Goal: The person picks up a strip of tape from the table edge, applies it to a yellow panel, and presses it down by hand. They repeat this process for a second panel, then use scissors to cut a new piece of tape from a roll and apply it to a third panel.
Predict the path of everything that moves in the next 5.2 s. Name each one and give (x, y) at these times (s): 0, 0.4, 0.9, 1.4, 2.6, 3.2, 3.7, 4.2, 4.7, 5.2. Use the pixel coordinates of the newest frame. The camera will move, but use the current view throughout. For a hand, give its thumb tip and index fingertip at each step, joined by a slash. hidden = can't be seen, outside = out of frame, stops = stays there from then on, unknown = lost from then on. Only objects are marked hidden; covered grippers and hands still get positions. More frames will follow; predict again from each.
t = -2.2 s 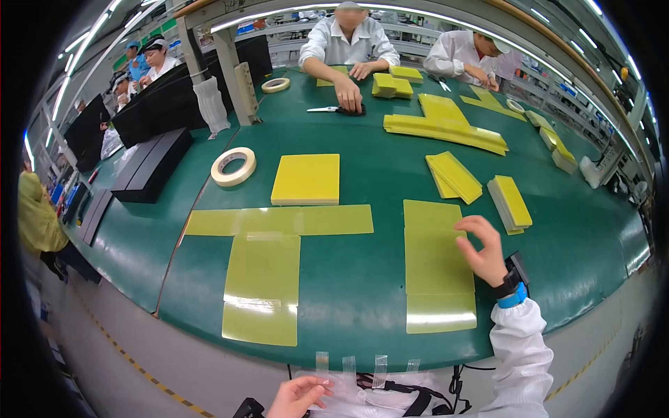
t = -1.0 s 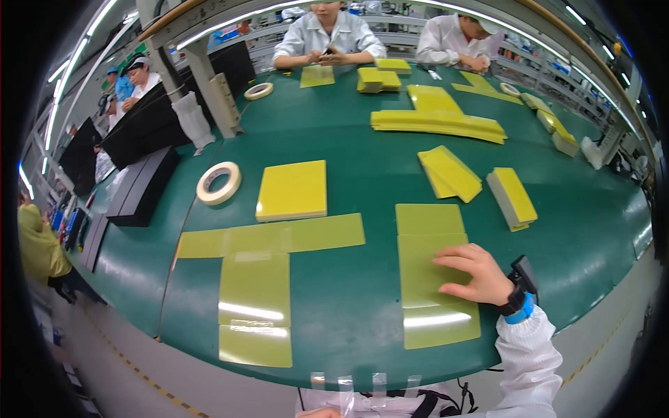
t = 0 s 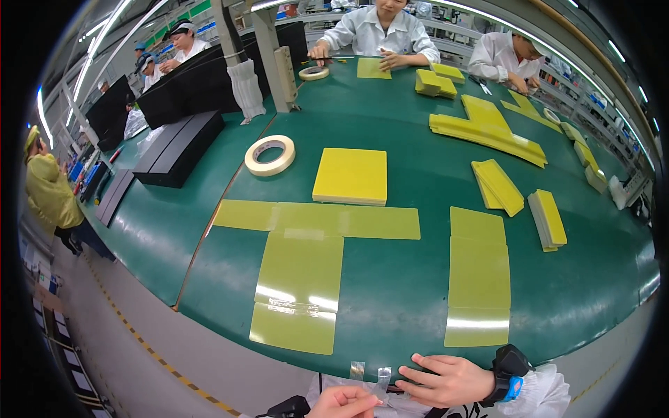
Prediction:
clear tape strip: (383, 382) (382, 380) hidden hidden (491, 307) (479, 311) stops
left hand: (375, 396)/(377, 406) (371, 392)/(374, 400) outside (462, 395)/(453, 394) (463, 298)/(448, 295) (456, 311)/(450, 309) stops
right hand: (414, 395)/(401, 384) (412, 395)/(396, 381) (402, 411)/(388, 384) (504, 390)/(483, 365) (512, 303)/(510, 300) (497, 309)/(497, 306) stops

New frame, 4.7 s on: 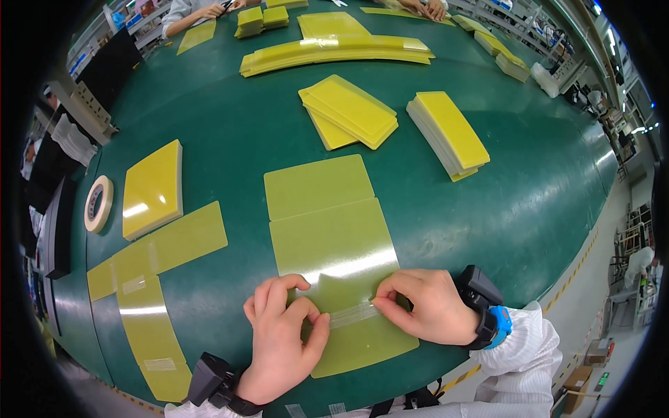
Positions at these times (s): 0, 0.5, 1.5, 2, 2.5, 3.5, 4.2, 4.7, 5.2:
left hand: (321, 322)/(312, 326) (320, 322)/(311, 326) (328, 327)/(321, 306) (345, 356)/(344, 311) (331, 353)/(315, 334) (277, 301)/(261, 263) (341, 319)/(325, 268) (338, 323)/(322, 269) unknown
right hand: (381, 301)/(387, 297) (381, 301)/(387, 297) (380, 321)/(370, 310) (381, 336)/(367, 318) (384, 325)/(376, 315) (489, 145)/(487, 110) (353, 242)/(330, 211) (377, 200)/(351, 183) (372, 206)/(347, 201)

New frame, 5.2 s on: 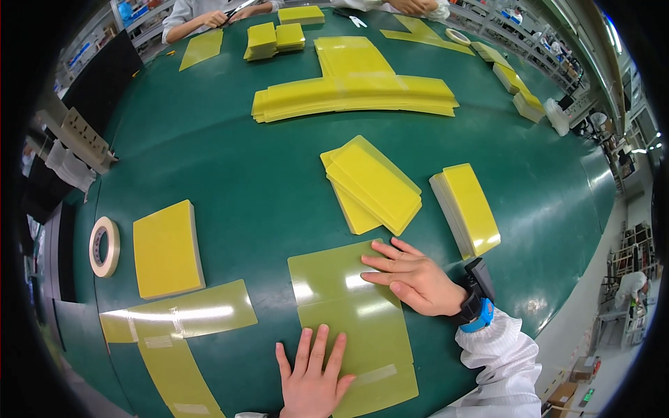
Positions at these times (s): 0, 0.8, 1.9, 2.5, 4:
small translucent yellow panel: (337, 273) (339, 272) (324, 267) (304, 254) (341, 272)
right hand: (390, 286)/(367, 277) (425, 268)/(398, 259) (375, 311)/(358, 279) (344, 309)/(330, 275) (361, 307)/(344, 280)

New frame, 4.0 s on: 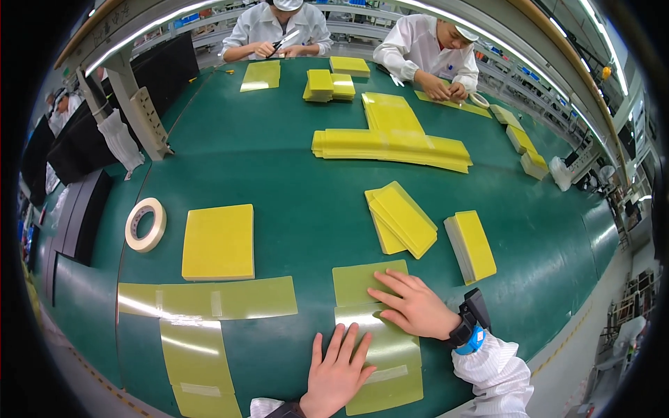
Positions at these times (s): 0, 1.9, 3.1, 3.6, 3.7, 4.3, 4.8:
left hand: (372, 368)/(368, 338) (365, 382)/(364, 343) (364, 382)/(362, 343) (364, 382)/(363, 342) (367, 381)/(366, 342) (379, 377)/(373, 338) (380, 378)/(374, 339)
right hand: (382, 315)/(372, 291) (411, 296)/(397, 292) (432, 281)/(422, 279) (402, 310)/(391, 297) (406, 311)/(395, 297) unknown

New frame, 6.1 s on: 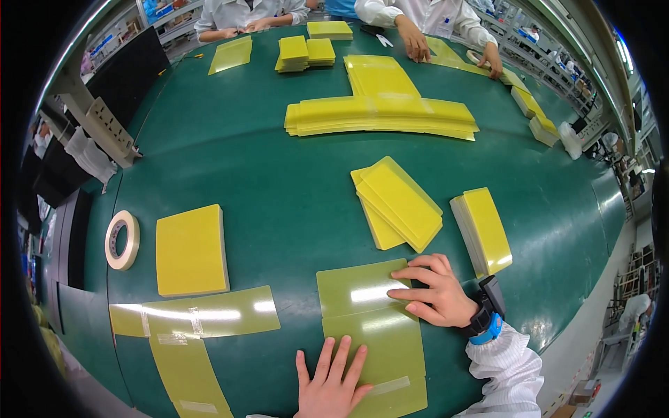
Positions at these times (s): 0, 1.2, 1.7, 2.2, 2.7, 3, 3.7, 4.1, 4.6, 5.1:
right hand: (405, 307)/(395, 294) outside outside outside outside outside outside outside outside outside

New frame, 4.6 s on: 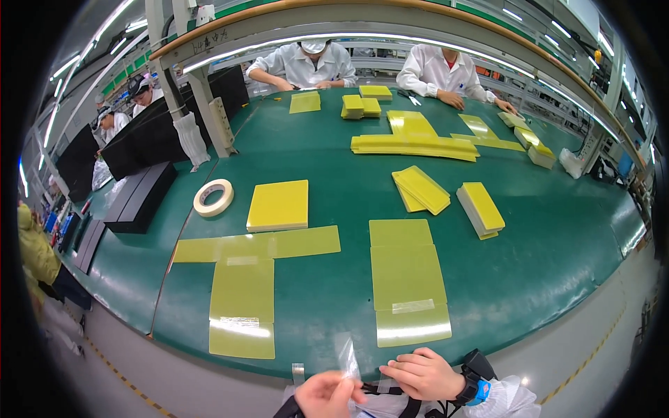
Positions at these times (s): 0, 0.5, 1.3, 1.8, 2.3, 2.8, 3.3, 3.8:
clear tape strip: (346, 356) (385, 291) (419, 219) (408, 229) (405, 238) stops
left hand: (350, 378)/(352, 382) outside (379, 221)/(370, 226) (387, 247)/(380, 249) (384, 256)/(380, 256) stops
right hand: (399, 378)/(381, 367) (422, 382)/(407, 358) (426, 228)/(425, 232) (413, 239)/(416, 241) (411, 248)/(417, 250) (412, 251)/(419, 251) unknown

